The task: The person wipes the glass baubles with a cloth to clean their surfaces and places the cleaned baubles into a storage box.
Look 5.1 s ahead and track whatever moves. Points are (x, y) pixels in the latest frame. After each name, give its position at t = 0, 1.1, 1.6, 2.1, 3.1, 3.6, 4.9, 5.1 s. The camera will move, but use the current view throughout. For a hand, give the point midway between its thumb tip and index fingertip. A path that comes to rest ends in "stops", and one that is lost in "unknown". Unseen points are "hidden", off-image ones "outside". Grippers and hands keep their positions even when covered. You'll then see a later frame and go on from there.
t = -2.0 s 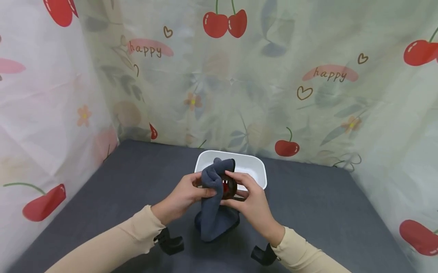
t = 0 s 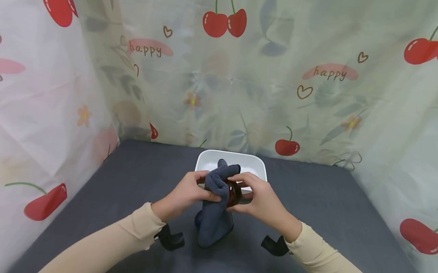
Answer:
red glass bauble: (233, 193) (231, 186) (230, 188) (232, 187) (234, 193) (233, 184) (233, 188) (234, 192)
right hand: (228, 193) (227, 186) (227, 188) (229, 187) (228, 191) (228, 184) (227, 187) (227, 191)

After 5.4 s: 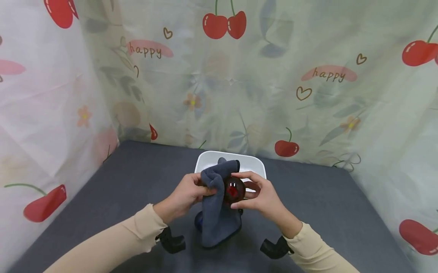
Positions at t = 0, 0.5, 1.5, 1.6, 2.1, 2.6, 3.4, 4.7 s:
dark gray cloth: (216, 205) (216, 201) (219, 203) (217, 205) (220, 208) (217, 204) (189, 192) (182, 190)
red glass bauble: (235, 190) (233, 186) (235, 189) (235, 189) (236, 198) (234, 191) (246, 170) (234, 184)
left hand: (219, 186) (218, 184) (223, 184) (222, 185) (224, 190) (218, 184) (186, 176) (179, 174)
right hand: (231, 188) (231, 184) (230, 187) (231, 188) (233, 197) (235, 189) (245, 168) (236, 175)

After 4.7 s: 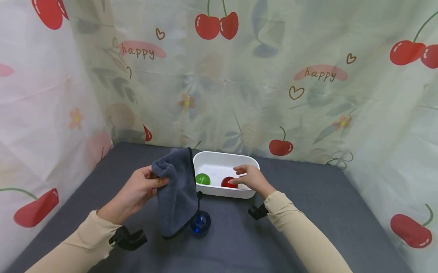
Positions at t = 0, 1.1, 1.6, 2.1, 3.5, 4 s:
dark gray cloth: (177, 191) (162, 180) (162, 182) (161, 182) (213, 201) (215, 203)
red glass bauble: (229, 184) (218, 183) (218, 183) (218, 183) hidden hidden
blue glass bauble: (201, 223) (201, 223) (201, 223) (200, 224) (221, 190) (222, 189)
left hand: (173, 174) (155, 165) (155, 167) (156, 167) (216, 182) (218, 182)
right hand: (231, 174) (212, 207) (201, 215) (199, 220) (220, 187) (224, 187)

